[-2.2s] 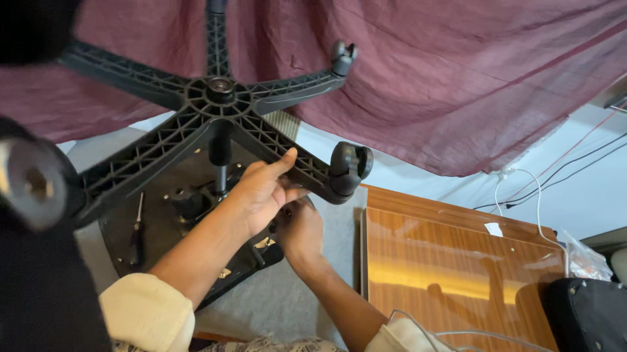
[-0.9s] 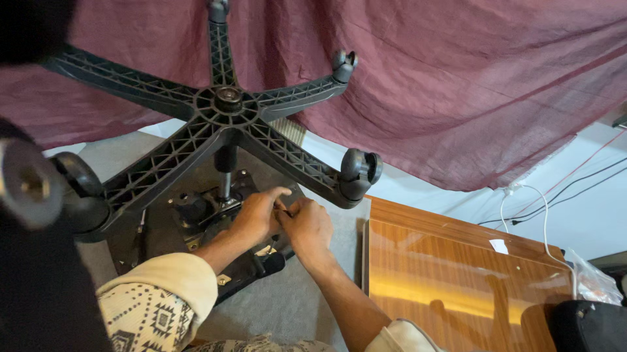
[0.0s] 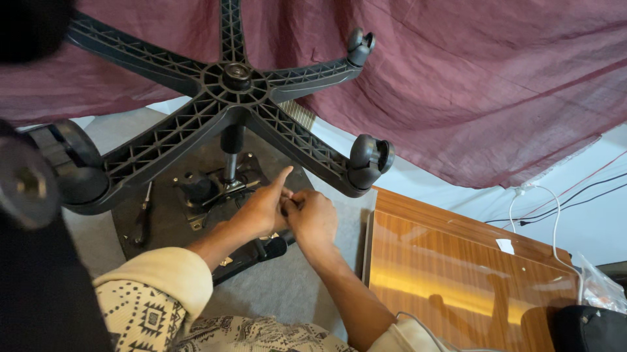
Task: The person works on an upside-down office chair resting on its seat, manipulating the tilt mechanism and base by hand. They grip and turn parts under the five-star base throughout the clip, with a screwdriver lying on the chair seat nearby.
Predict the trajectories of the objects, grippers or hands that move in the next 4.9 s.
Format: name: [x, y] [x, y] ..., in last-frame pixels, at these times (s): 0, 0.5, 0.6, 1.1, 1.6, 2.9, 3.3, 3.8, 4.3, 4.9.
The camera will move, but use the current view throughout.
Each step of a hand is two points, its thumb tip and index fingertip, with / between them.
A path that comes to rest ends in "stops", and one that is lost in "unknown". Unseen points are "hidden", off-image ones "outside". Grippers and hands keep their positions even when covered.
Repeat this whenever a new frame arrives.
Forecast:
black chair adjustment knob: [290, 201] [282, 197] [280, 196] [282, 202] [286, 203] [289, 195] [292, 201] [286, 203] [278, 197] [280, 195]
left hand: [292, 213]/[287, 166] [288, 216]/[285, 165] [275, 204]/[282, 175] [281, 214]/[282, 182] [290, 219]/[289, 179] [295, 207]/[298, 188] [291, 207]/[293, 175] [289, 208]/[289, 176] [272, 200]/[279, 179] [276, 200]/[279, 171]

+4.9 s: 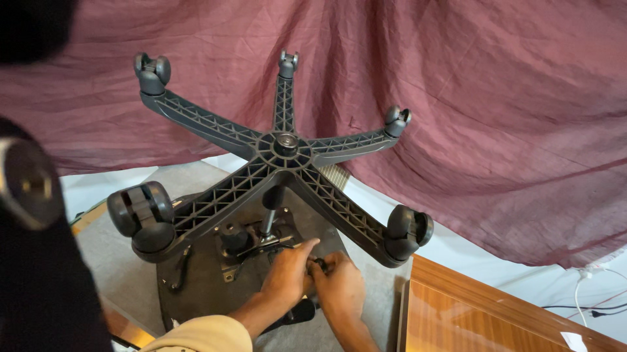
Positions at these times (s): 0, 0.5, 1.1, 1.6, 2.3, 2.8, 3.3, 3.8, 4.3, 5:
left hand: [313, 268]/[318, 238] [310, 264]/[318, 236] [319, 269]/[322, 247] [326, 274]/[328, 251] [327, 282]/[324, 265] [317, 265]/[321, 242] [321, 270]/[325, 256] [328, 275]/[330, 260] [329, 276]/[329, 260] [324, 272]/[332, 255]

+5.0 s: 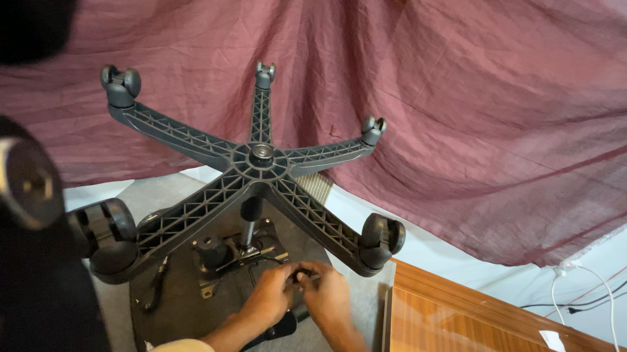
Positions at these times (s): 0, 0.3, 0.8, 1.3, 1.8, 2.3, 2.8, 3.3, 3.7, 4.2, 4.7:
black chair adjustment knob: [302, 276] [292, 276] [287, 271] [285, 268] [288, 268] [286, 275] [289, 277] [288, 279] [292, 280] [298, 285] [287, 281]
left hand: [298, 284]/[306, 266] [290, 280]/[297, 269] [290, 278]/[290, 254] [287, 286]/[288, 251] [281, 284]/[291, 245] [282, 289]/[280, 245] [285, 283]/[279, 240] [283, 278]/[281, 242] [289, 282]/[291, 253] [295, 297]/[292, 265] [289, 286]/[289, 273]
right hand: [299, 275]/[301, 267] [285, 279]/[301, 282] [283, 272]/[294, 267] [281, 268]/[289, 259] [281, 268]/[288, 257] [281, 272]/[285, 265] [283, 274]/[286, 265] [281, 279]/[285, 272] [284, 281]/[302, 285] [291, 285]/[307, 288] [278, 284]/[292, 280]

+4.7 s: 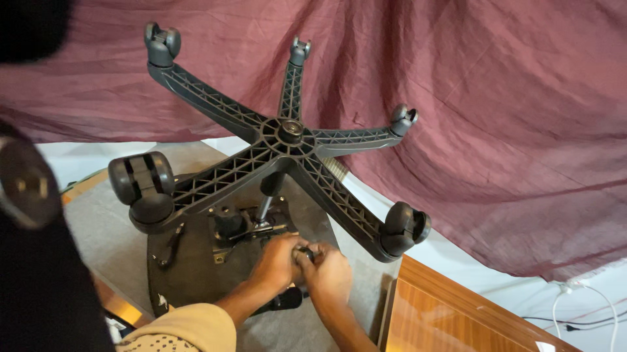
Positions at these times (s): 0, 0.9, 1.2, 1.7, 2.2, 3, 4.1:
left hand: [304, 258]/[306, 246] [306, 259]/[309, 222] [305, 253]/[310, 230] [306, 261]/[310, 238] [306, 265]/[312, 237] [313, 268]/[323, 234] [309, 266]/[315, 248]

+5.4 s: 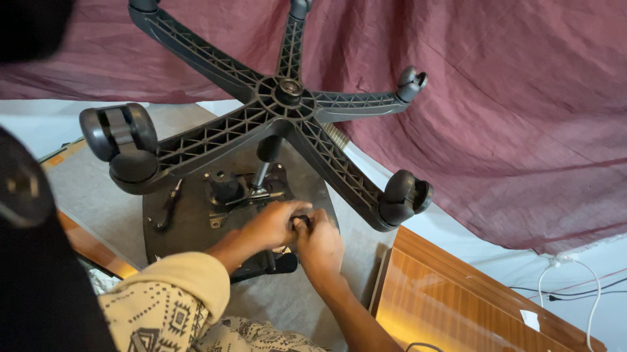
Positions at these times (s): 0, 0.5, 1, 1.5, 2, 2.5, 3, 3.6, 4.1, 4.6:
black chair adjustment knob: [301, 221] [306, 218] [306, 222] [297, 221] [308, 238] [300, 254] [290, 258] [254, 231] [229, 202] [213, 195]
left hand: [305, 226]/[311, 202] [304, 221]/[308, 218] [309, 226]/[306, 222] [295, 226]/[295, 223] [250, 267]/[253, 257] [112, 295]/[121, 291] [103, 316]/[110, 309] [126, 271]/[125, 262] [98, 255]/[99, 251] [95, 252]/[95, 249]
right hand: [298, 220]/[311, 219] [302, 216]/[314, 220] [304, 218]/[313, 216] [294, 216]/[306, 219] [304, 234]/[318, 234] [294, 248]/[310, 247] [281, 252]/[295, 248] [249, 225]/[266, 226] [220, 195]/[239, 198] [205, 189]/[225, 190]

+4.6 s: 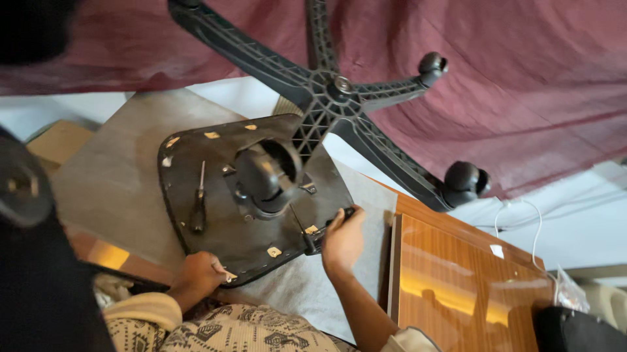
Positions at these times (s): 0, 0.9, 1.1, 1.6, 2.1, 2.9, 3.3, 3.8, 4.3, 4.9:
black chair adjustment knob: [346, 213] [347, 209] [348, 205] [361, 216] [399, 228] [440, 244] [446, 256] [423, 251] [445, 251] [435, 248]
left hand: [230, 275]/[225, 272] [241, 271]/[237, 269] [249, 263]/[247, 262] [359, 224]/[357, 209] [411, 234]/[408, 220] [446, 250]/[439, 235] [452, 261]/[445, 246] [427, 256]/[423, 241] [451, 258]/[442, 243] [441, 255]/[434, 240]
right hand: [340, 210]/[353, 207] [339, 211]/[351, 204] [340, 207]/[350, 200] [354, 221]/[362, 213] [392, 249]/[406, 228] [575, 328]/[565, 324] outside outside outside [490, 265]/[486, 265]

